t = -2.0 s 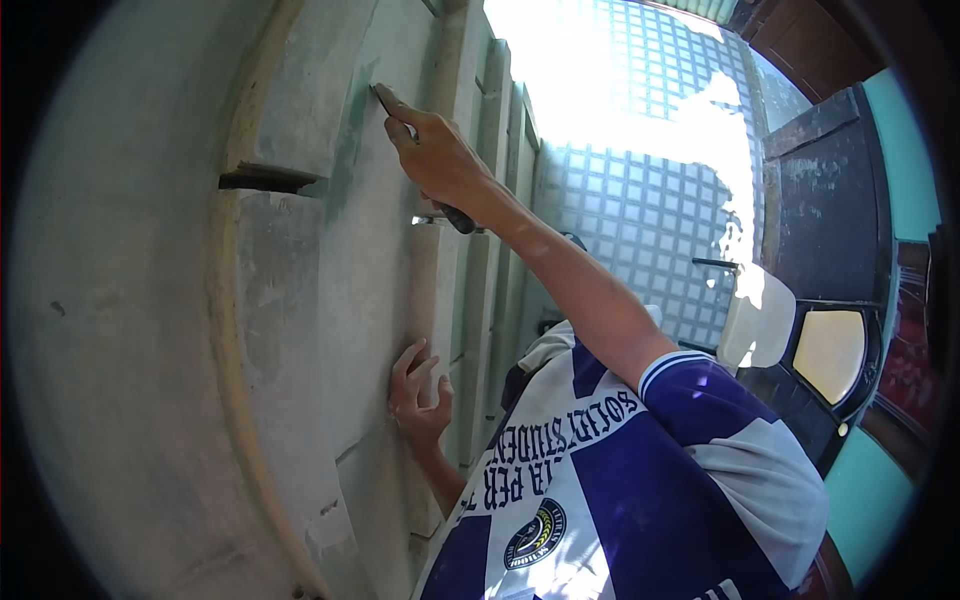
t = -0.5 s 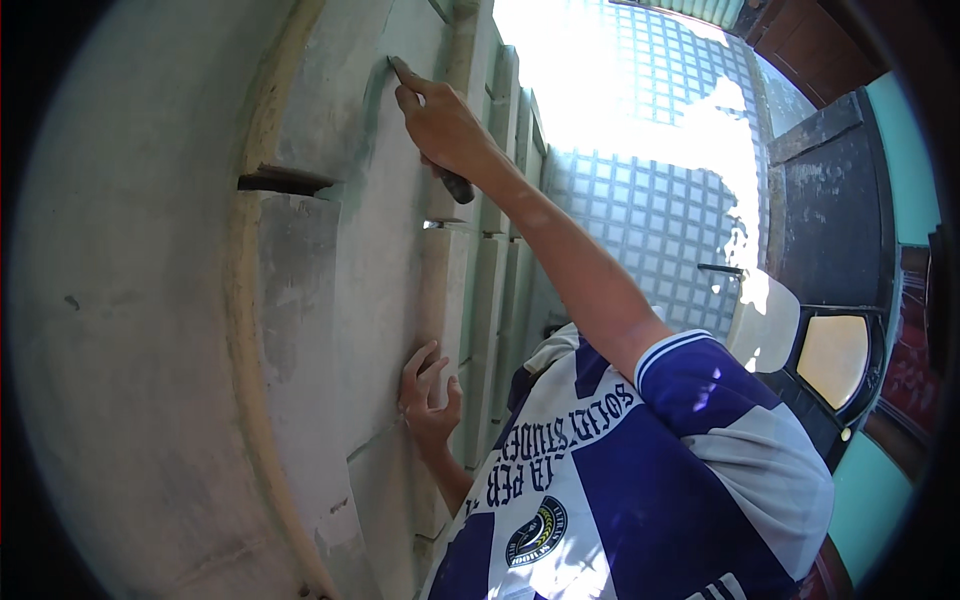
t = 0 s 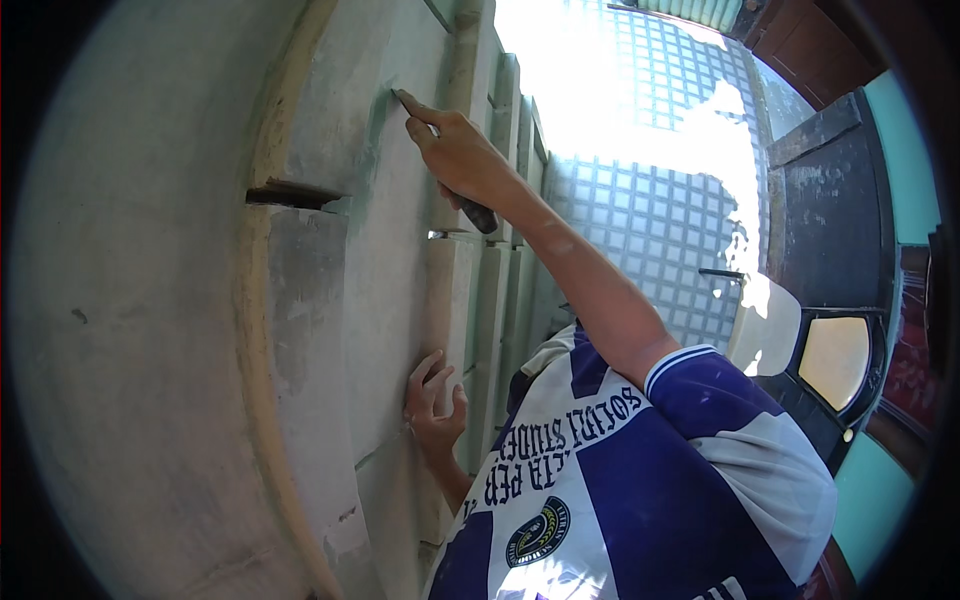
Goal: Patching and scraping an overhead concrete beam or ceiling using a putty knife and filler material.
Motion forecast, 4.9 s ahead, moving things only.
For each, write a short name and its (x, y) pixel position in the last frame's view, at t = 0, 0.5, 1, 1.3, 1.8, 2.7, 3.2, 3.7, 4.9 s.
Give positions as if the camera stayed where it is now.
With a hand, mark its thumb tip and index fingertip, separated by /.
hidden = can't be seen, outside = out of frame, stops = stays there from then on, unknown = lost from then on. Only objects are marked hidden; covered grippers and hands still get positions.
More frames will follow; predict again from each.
putty knife with dark handle: (441, 162) (442, 156) (445, 141) (442, 149) (440, 151) (443, 146) (443, 134) (449, 137) (698, 291)
right hand: (413, 115)/(406, 94) (415, 115)/(407, 92) (418, 103)/(412, 80) (414, 111)/(409, 89) (413, 112)/(406, 87) (413, 106)/(407, 85) (415, 96)/(409, 75) (419, 104)/(414, 82) (678, 292)/(668, 274)

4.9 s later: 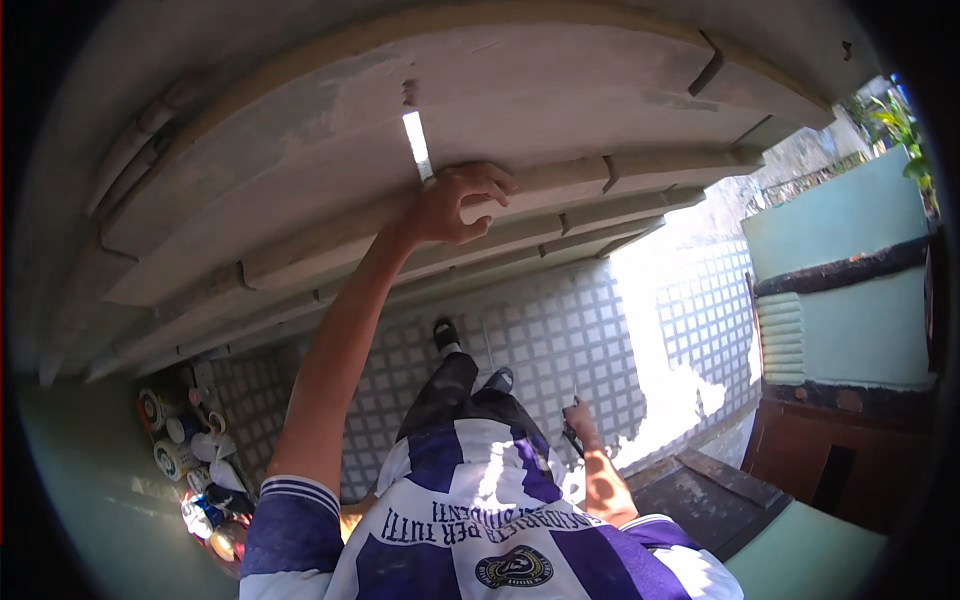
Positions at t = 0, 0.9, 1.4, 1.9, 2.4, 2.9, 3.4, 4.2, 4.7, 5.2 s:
putty knife with dark handle: (573, 429) (543, 438) (500, 439) (556, 358) (635, 247) (597, 173) (596, 162) (533, 274) (469, 315) (593, 317)
left hand: (485, 219)/(504, 205) (518, 234)/(534, 207) (526, 237)/(542, 204) (503, 226)/(525, 202) (490, 226)/(514, 202) (484, 230)/(511, 206) (486, 229)/(512, 206) (499, 323)/(534, 290) (451, 348)/(465, 344) (527, 402)/(556, 393)
right hand: (565, 411)/(571, 395) (532, 427)/(530, 426) (498, 422)/(495, 427) (544, 347)/(567, 338) (641, 232)/(651, 215) (600, 149)/(617, 128) (605, 140)/(626, 116) (541, 261)/(538, 246) (472, 342)/(505, 310) (508, 387)/(521, 375)

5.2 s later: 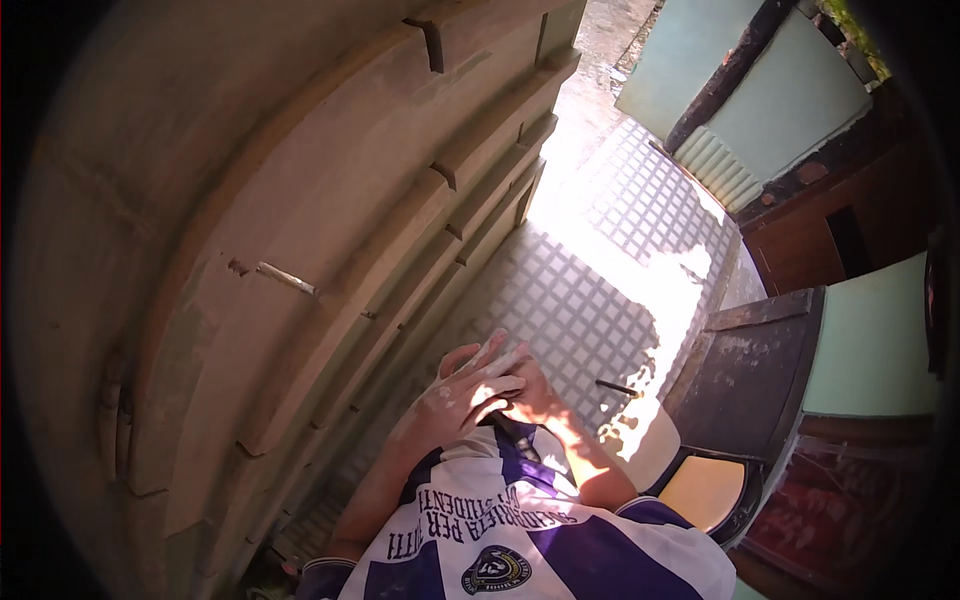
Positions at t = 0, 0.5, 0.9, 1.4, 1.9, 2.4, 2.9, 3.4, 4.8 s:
putty knife with dark handle: (504, 301) (584, 240) (546, 131) (577, 95) (573, 45) (544, 37) (557, 28) (546, 33) (547, 32)
left hand: (500, 403)/(515, 381) (413, 342)/(396, 311) (410, 317)/(397, 305) (406, 309)/(391, 340) (327, 281)/(346, 319) (329, 299)/(334, 334) (338, 288)/(354, 319) stops
right hand: (486, 400)/(490, 383) (608, 200)/(610, 229) (582, 107)/(565, 121) (596, 77)/(590, 89) (623, 24)/(607, 44) (594, 14)/(578, 34) (604, 14)/(587, 33) (582, 24)/(585, 36) (595, 19)/(576, 33)

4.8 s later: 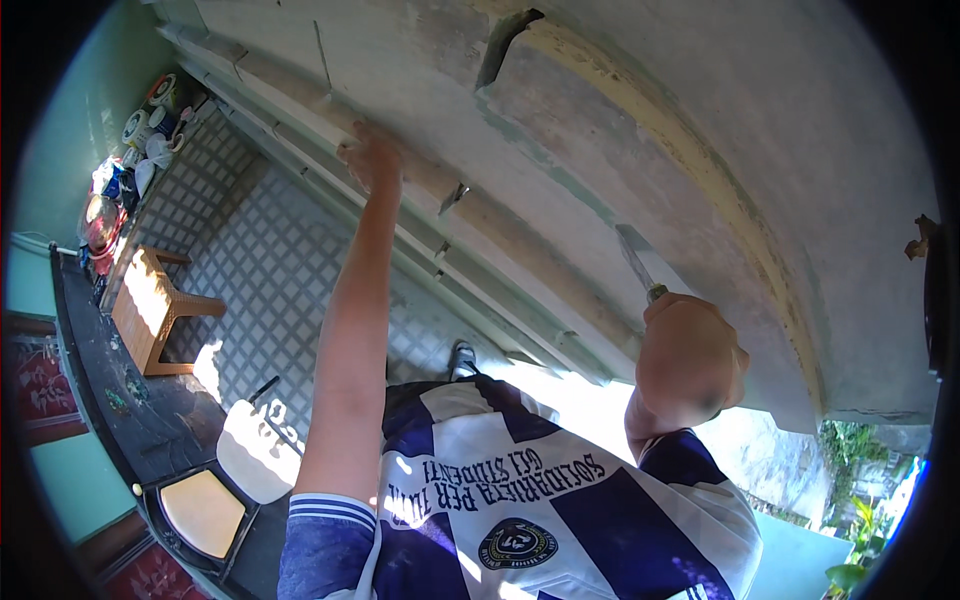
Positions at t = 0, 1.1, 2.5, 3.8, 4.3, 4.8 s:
putty knife with dark handle: (658, 295) (659, 301) (640, 281) (659, 301) (670, 315) (665, 308)
right hand: (699, 388)/(675, 362) (704, 397)/(671, 373) (677, 338)/(658, 353) (708, 382)/(683, 384) (721, 387)/(681, 385) (718, 389)/(683, 388)

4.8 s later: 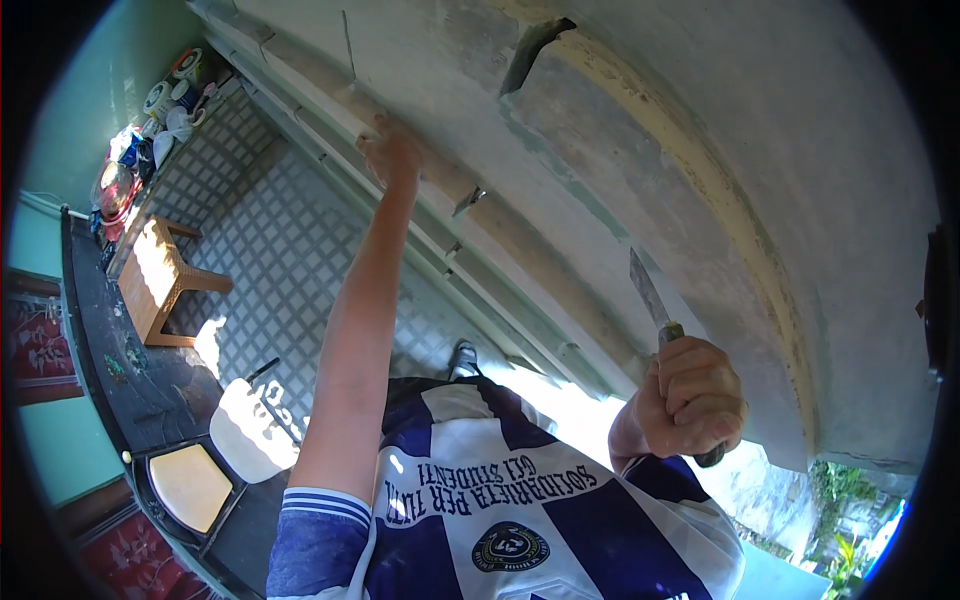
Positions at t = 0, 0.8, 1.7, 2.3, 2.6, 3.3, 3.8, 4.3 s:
putty knife with dark handle: (670, 334) (651, 306) (653, 315) (661, 337) (660, 317) (661, 312) (642, 296) (648, 305)
right hand: (713, 421)/(679, 416) (718, 381)/(675, 378) (696, 405)/(662, 392) (647, 387)/(667, 424) (652, 370)/(672, 409) (675, 386)/(668, 410) (673, 369)/(654, 379) (688, 383)/(659, 370)

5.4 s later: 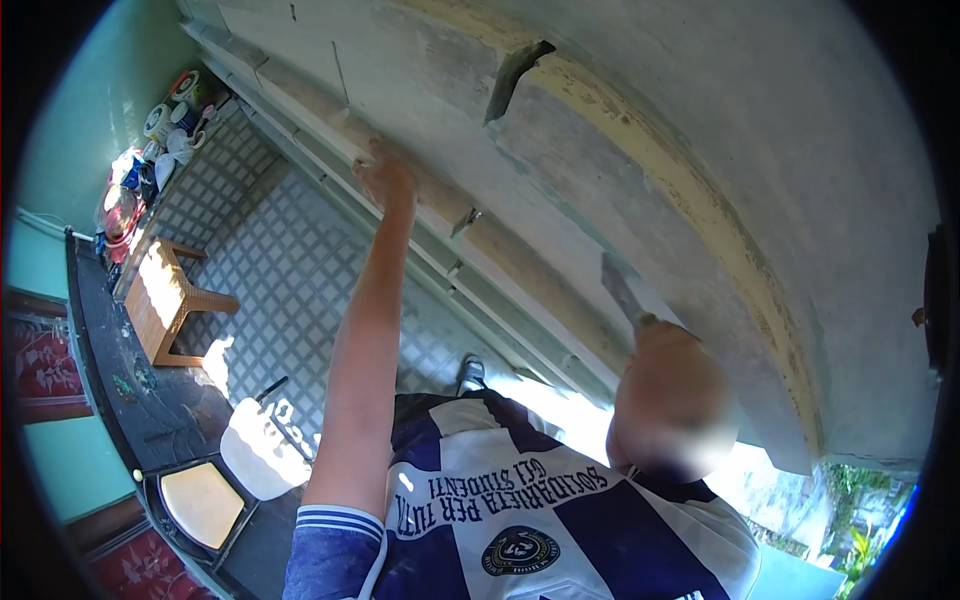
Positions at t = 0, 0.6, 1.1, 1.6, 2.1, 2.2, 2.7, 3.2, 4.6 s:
putty knife with dark handle: (645, 322) (655, 342) (666, 340) (665, 339) (661, 337) (640, 323) (655, 343) stops
right hand: (685, 398)/(656, 384) (718, 454)/(677, 427) (715, 410)/(672, 395) (727, 433)/(682, 413) (706, 408)/(669, 392) (709, 408)/(671, 397) (707, 411)/(667, 407) (689, 388)/(660, 402) (699, 418)/(670, 413)

